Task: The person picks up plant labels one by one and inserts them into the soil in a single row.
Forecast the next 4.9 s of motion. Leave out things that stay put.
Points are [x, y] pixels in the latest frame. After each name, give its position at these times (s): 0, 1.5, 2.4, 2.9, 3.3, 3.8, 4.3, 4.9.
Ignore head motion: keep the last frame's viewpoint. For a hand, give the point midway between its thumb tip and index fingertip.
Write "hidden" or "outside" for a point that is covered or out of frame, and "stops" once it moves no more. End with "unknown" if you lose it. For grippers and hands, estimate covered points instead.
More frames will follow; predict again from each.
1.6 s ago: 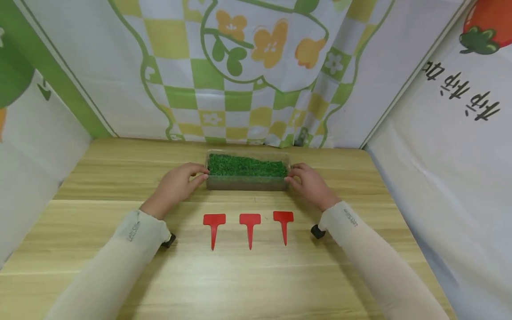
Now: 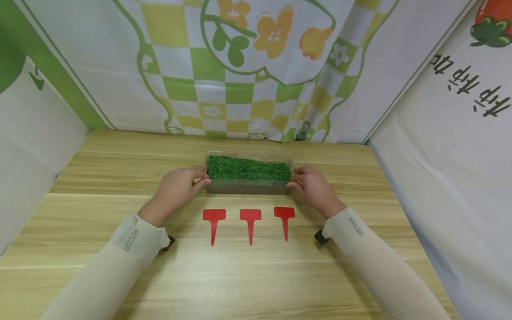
left hand: [204, 182] [202, 161] stops
right hand: [281, 184] [280, 186] [282, 163] [283, 158] [283, 158] [284, 158] [283, 159] [283, 162]

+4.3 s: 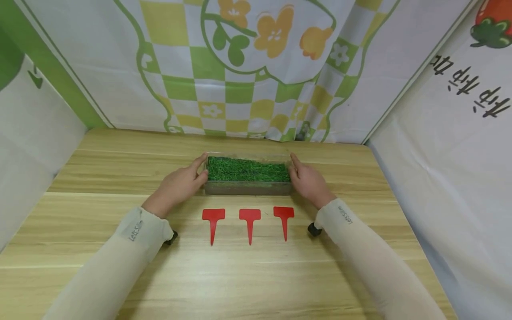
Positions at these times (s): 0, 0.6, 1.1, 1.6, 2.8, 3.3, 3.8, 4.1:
red T-shaped plant label: [214, 220] [214, 220] [214, 220] [214, 220] [211, 214] [212, 193] [222, 163] [223, 158]
left hand: [203, 161] [203, 161] [201, 163] [213, 214] [209, 209] [208, 190] [216, 159] [218, 154]

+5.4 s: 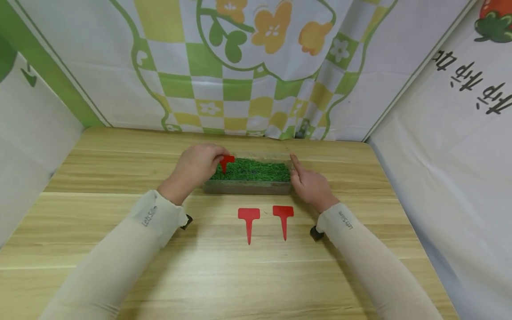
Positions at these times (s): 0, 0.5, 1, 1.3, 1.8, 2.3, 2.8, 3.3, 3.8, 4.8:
left hand: [220, 158] [221, 161] [221, 161] [224, 160] [239, 189] [249, 215] [249, 223] [249, 223] [250, 222] [244, 209]

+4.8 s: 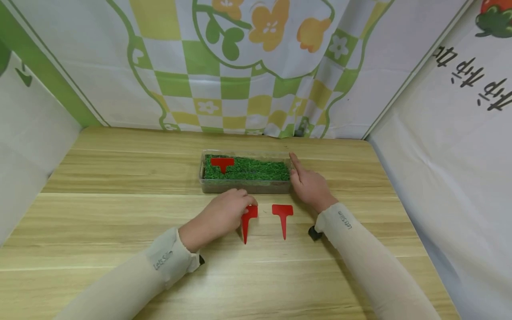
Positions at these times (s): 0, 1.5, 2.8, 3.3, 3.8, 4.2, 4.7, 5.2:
red T-shaped plant label: [248, 216] [258, 160] [256, 161] [257, 162] [257, 164] [258, 162] [253, 163] [253, 163]
left hand: [243, 208] [254, 155] [251, 156] [251, 158] [250, 161] [253, 159] [268, 188] [276, 215]

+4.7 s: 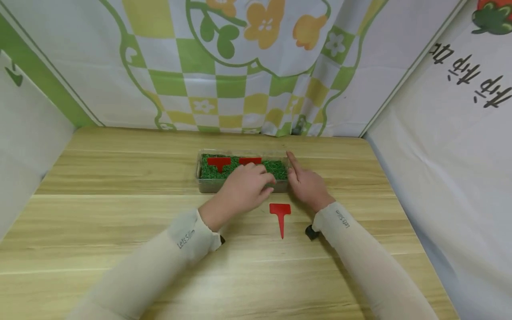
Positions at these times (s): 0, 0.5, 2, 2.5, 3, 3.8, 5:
red T-shaped plant label: [280, 213] [280, 213] [283, 213] [280, 214] [278, 219] [276, 192] [277, 159]
left hand: [266, 187] [273, 214] [278, 216] [274, 218] [272, 213] [270, 184] [269, 154]

